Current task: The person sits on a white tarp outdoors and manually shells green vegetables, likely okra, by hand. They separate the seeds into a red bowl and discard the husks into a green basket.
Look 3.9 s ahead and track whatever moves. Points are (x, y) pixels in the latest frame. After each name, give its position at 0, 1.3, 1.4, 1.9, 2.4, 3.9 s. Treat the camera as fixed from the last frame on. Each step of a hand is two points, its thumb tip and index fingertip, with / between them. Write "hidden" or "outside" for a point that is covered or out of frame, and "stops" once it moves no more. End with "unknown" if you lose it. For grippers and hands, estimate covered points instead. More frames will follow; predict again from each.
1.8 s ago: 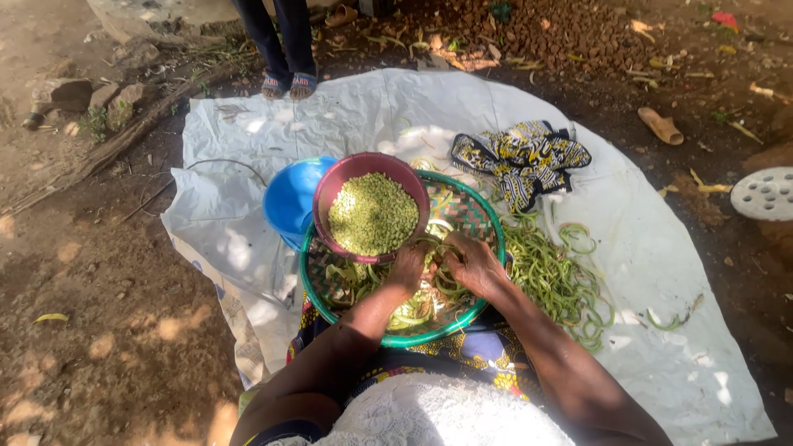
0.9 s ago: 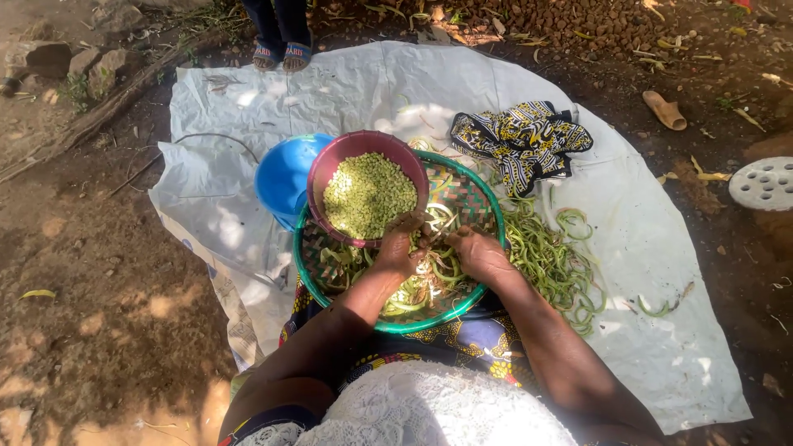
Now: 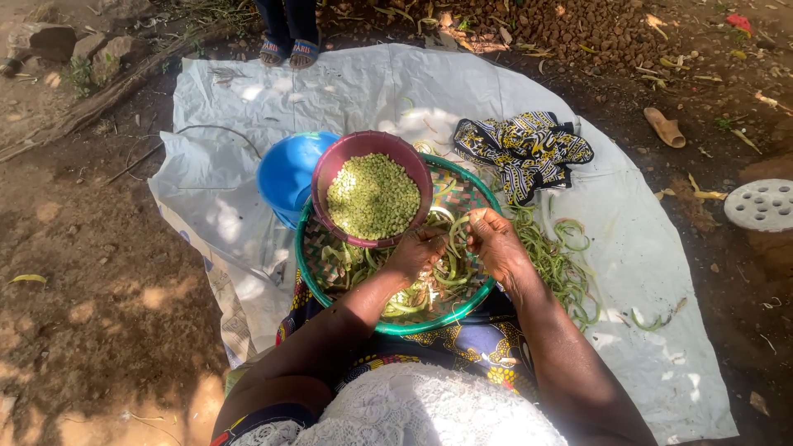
left hand: (446, 239)/(452, 237) (445, 235)/(448, 240) (442, 232)/(446, 236) (437, 234)/(447, 236) (437, 226)/(446, 234) (444, 233)/(443, 238)
right hand: (472, 216)/(468, 218) (449, 232)/(448, 241) (450, 234)/(450, 237) (445, 235)/(443, 224) (468, 218)/(474, 219) (448, 233)/(447, 233)

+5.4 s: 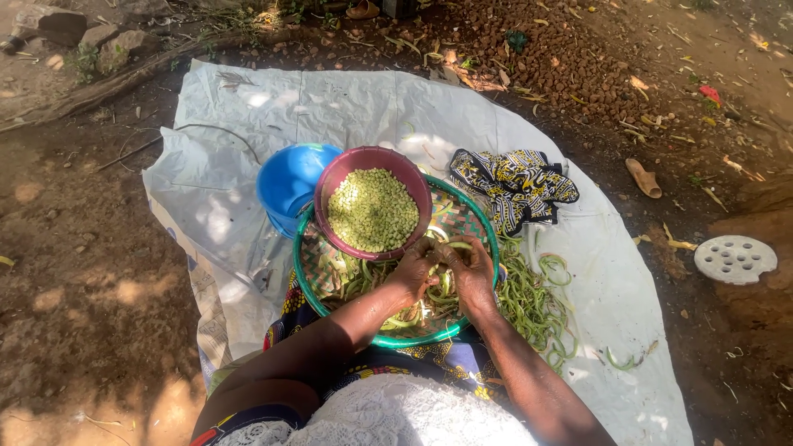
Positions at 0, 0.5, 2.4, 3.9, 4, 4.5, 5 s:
left hand: (442, 248)/(443, 253) (449, 235)/(440, 254) (427, 236)/(440, 246) (450, 258)/(454, 258) stops
right hand: (445, 247)/(450, 237) (456, 251)/(449, 244) (457, 265)/(457, 269) (462, 247)/(464, 247) (461, 248)/(462, 249) (458, 255)/(465, 262) (465, 248)/(462, 248)

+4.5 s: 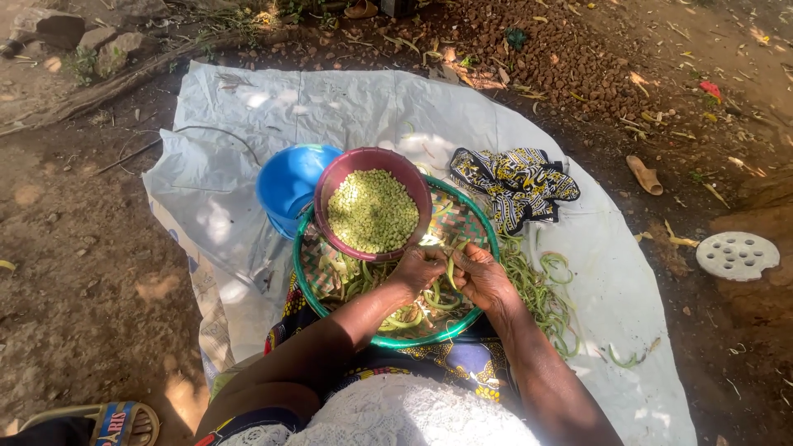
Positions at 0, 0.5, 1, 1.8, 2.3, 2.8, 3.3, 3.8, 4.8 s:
green bean pod: (451, 261) (455, 254) (450, 253) (455, 244) (451, 244) (443, 247) (457, 244) (443, 249) (443, 249)
left hand: (444, 262)/(447, 264) (448, 258)/(450, 260) (444, 258)/(449, 257) (446, 249)/(443, 255) (447, 253)/(446, 260) (440, 247)/(443, 251) (436, 255)/(445, 258) (457, 249)/(448, 255) (440, 247)/(444, 242)
right hand: (456, 251)/(464, 259) (463, 244)/(460, 245) (456, 246)/(455, 244) (452, 251)/(449, 249) (459, 244)/(463, 250) (453, 246)/(449, 253) (468, 240)/(457, 233) (457, 246)/(448, 247) (457, 241)/(451, 246)

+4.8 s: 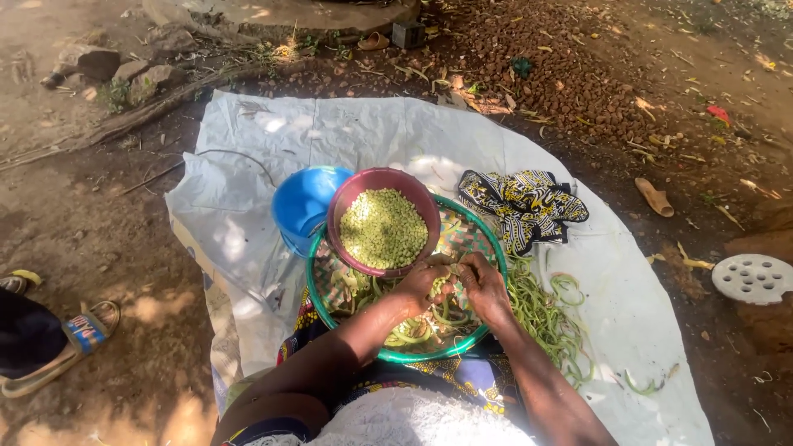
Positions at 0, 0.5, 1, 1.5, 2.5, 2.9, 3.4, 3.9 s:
green-rimmed woven basket: (408, 276) (408, 276) (412, 270) (425, 274) (417, 282) (404, 283) (405, 287) (411, 291)
red bowl of shelled beans: (383, 222) (383, 222) (389, 215) (405, 217) (380, 223) (378, 224) (384, 231) (387, 235)
left hand: (448, 268)/(452, 263) (438, 253)/(444, 254) (418, 193)/(424, 184) (425, 249)/(447, 222) outside (493, 359)/(503, 365) (476, 375)/(468, 378) (480, 368)/(469, 373)
right hand: (465, 262)/(459, 267) (505, 259)/(525, 243) (500, 271)/(508, 241) (519, 287)/(530, 257) (520, 290)/(528, 253) (507, 291)/(517, 261) (506, 299)/(515, 275) (464, 287)/(464, 264)

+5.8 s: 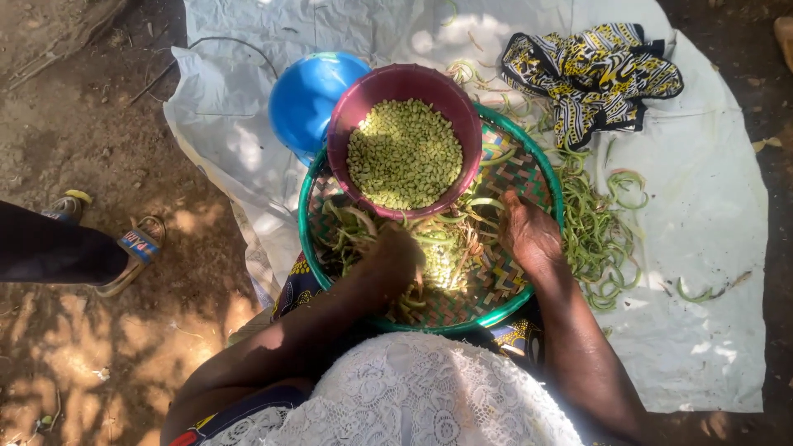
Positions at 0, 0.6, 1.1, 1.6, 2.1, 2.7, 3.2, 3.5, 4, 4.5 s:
green bean pod: hidden (514, 192) (495, 211) (488, 216) (491, 210) (490, 207) (495, 206) (482, 207) (495, 217) (482, 224)
left hand: (411, 262)/(407, 268) (464, 221)/(477, 225) (471, 237)/(478, 238) (472, 240)/(468, 248) (469, 237)/(474, 243) (468, 239)/(472, 239) (463, 226)/(468, 233) (474, 231)/(471, 232) (467, 233)/(468, 236) (456, 235)/(474, 240)
right hand: (507, 217)/(506, 208) (500, 197)/(501, 206) (489, 213)/(492, 221) (481, 219)/(486, 231) (482, 218)/(485, 227) (479, 223)/(474, 229) (477, 226)/(475, 219) (474, 232)/(470, 219) (482, 227)/(472, 217) (505, 205)/(495, 220)

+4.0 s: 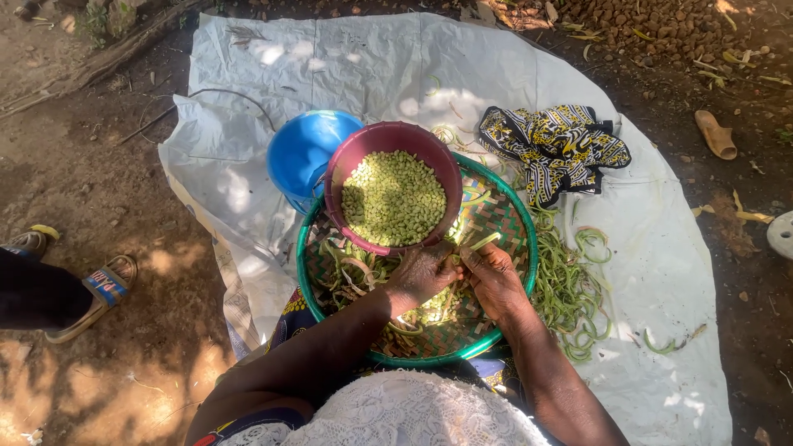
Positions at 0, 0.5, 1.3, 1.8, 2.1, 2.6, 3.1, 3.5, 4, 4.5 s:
green bean pod: (480, 244) (469, 250) (467, 253) (469, 251) (467, 253) (470, 254) (467, 251) (465, 251) (460, 246) (468, 242)
right hand: (468, 254)/(458, 246) (489, 233)/(480, 246) (472, 245)/(478, 257) (475, 243)/(482, 256) (470, 245)/(479, 260) (474, 242)/(474, 250) (468, 240)/(463, 248) (469, 244)/(467, 254) (464, 251)/(461, 248) (470, 249)/(469, 247)

